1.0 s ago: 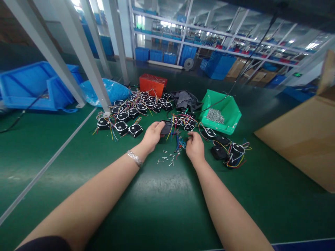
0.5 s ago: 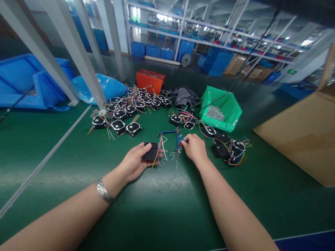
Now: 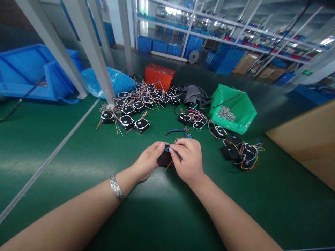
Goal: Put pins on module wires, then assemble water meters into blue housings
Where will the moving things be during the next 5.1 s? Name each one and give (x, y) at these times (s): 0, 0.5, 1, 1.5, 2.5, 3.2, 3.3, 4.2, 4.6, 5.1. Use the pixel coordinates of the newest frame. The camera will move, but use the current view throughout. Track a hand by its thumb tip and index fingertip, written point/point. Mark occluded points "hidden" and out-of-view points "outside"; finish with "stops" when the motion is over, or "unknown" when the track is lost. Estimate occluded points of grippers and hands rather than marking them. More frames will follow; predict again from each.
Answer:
black module with colored wires: (164, 155) (163, 153) (158, 149) (159, 149) (157, 147) (159, 147) (159, 147) (164, 148) (161, 145) (165, 148)
small blue ring: (167, 149) (162, 147) hidden hidden (155, 140) (157, 142) (158, 143) hidden hidden hidden
left hand: (165, 144)/(169, 147) (163, 141)/(165, 145) (162, 140)/(162, 142) (165, 144)/(163, 143) (158, 142)/(160, 142) (160, 145)/(162, 142) (161, 145)/(162, 142) (166, 154)/(166, 136) (165, 150)/(160, 134) (167, 158)/(165, 139)
right hand: (171, 149)/(170, 149) (187, 141)/(184, 136) (185, 159)/(181, 152) (182, 154)/(180, 157) (179, 149)/(175, 147) (178, 145)/(179, 140) (178, 145)/(179, 140) (173, 149)/(176, 147) (175, 145)/(175, 142) (177, 144)/(177, 145)

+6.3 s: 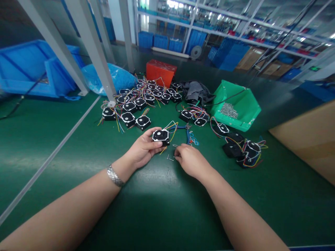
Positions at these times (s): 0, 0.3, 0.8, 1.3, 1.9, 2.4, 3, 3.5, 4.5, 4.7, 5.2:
black module with colored wires: (161, 137) (163, 139) (165, 148) (165, 150) (157, 140) (166, 153) (167, 152) (147, 131) (154, 120) stops
black module with colored wires: (232, 150) (232, 150) (232, 150) (232, 150) (232, 150) (232, 150) (232, 150) (215, 147) (178, 140) (167, 146) (159, 141)
left hand: (163, 143)/(162, 129) (163, 139)/(162, 128) (168, 145)/(169, 140) (169, 147)/(170, 141) (156, 133)/(157, 134) (168, 146)/(167, 143) (168, 145)/(167, 143) (146, 130)/(144, 126) (171, 145)/(177, 143) (170, 145)/(171, 140) (156, 133)/(166, 136)
right hand: (178, 156)/(177, 158) (185, 156)/(180, 159) (182, 139)/(178, 139) (178, 144)/(175, 145) (175, 148)/(176, 148) (178, 141)/(180, 139) (179, 138)/(180, 139) (222, 139)/(232, 136) (179, 148)/(179, 136) (172, 152)/(173, 139) (200, 143)/(200, 145)

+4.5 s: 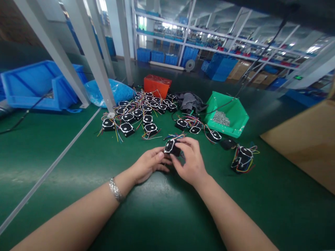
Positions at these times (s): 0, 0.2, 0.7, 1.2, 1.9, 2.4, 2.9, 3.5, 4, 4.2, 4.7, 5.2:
black module with colored wires: (172, 148) (163, 154) (155, 150) (162, 155) (163, 158) (160, 154) (159, 152) stops
small blue ring: hidden hidden (192, 150) (178, 148) hidden hidden hidden hidden hidden (154, 152) (159, 156) hidden
left hand: (166, 153)/(172, 151) (165, 153)/(167, 148) (153, 142)/(162, 145) (159, 144)/(166, 149) (165, 149)/(165, 152) (160, 147)/(162, 148) (161, 147)/(162, 144) (161, 147)/(163, 145) (160, 147)/(160, 142) (157, 143)/(160, 143) (156, 142)/(159, 143) (163, 157)/(161, 149)
right hand: (174, 155)/(174, 145) (167, 159)/(168, 147) (195, 150)/(195, 152) (181, 147)/(181, 147) (179, 148)/(177, 148) (181, 169)/(188, 166) (183, 170)/(182, 169) (186, 174)/(185, 175) (184, 167)/(182, 168) (187, 169)/(183, 170) (181, 157)/(179, 158) (178, 149)/(175, 150)

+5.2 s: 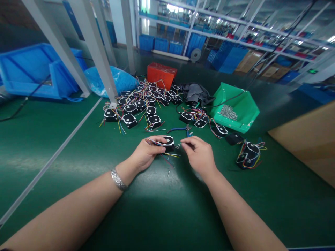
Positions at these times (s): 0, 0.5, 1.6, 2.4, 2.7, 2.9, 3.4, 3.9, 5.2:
black module with colored wires: (166, 143) (168, 145) (167, 147) (164, 139) (165, 141) (168, 147) (169, 155) (169, 156) (171, 165)
left hand: (167, 150)/(166, 142) (170, 153)/(168, 146) (167, 144)/(166, 137) (160, 135)/(161, 134) (163, 140)/(162, 135) (166, 144)/(167, 137) (169, 149)/(170, 143) (170, 151)/(170, 144) (175, 160)/(168, 150)
right hand: (184, 143)/(180, 143) (178, 150)/(176, 150) (179, 144)/(175, 144) (174, 149)/(173, 150) (182, 152)/(178, 154) (181, 151)/(177, 150) (177, 146)/(178, 143) (178, 148)/(173, 147) (174, 150)/(173, 151)

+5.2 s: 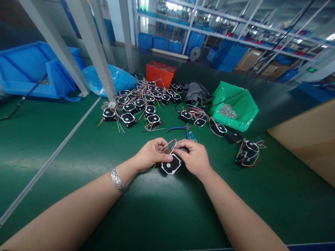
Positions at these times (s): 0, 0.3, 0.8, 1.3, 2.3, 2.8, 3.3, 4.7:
black module with colored wires: (171, 164) (170, 164) (167, 166) (156, 145) (141, 133) stops
black module with colored wires: (199, 123) (199, 123) (199, 123) (199, 123) (199, 123) (199, 123) (206, 123) (171, 146)
left hand: (174, 160)/(168, 149) (174, 157)/(168, 149) (174, 156)/(168, 149) (157, 135)/(151, 138) (163, 147)/(163, 136) (164, 148)/(166, 140) (173, 158)/(176, 150) (168, 139)/(172, 141)
right hand: (173, 149)/(173, 150) (175, 149)/(170, 153) (174, 153)/(170, 154) (197, 132)/(194, 128) (195, 131)/(206, 118) (196, 129)/(207, 115) (202, 127)/(208, 119) (170, 145)/(169, 146)

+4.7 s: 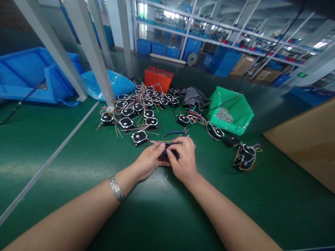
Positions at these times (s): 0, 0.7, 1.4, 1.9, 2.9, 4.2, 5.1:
black module with colored wires: (169, 151) (164, 148) (164, 145) (166, 149) (162, 145) (162, 142) (168, 159)
left hand: (166, 144)/(170, 146) (162, 142)/(167, 147) (162, 145)/(164, 138) (169, 156)/(167, 148) (161, 147)/(162, 134) (159, 143)/(160, 136) (168, 156)/(168, 148)
right hand: (168, 150)/(167, 151) (184, 154)/(182, 150) (180, 146)/(179, 148) (175, 149)/(174, 151) (173, 156)/(169, 157) (172, 159)/(171, 158) (178, 150)/(180, 145)

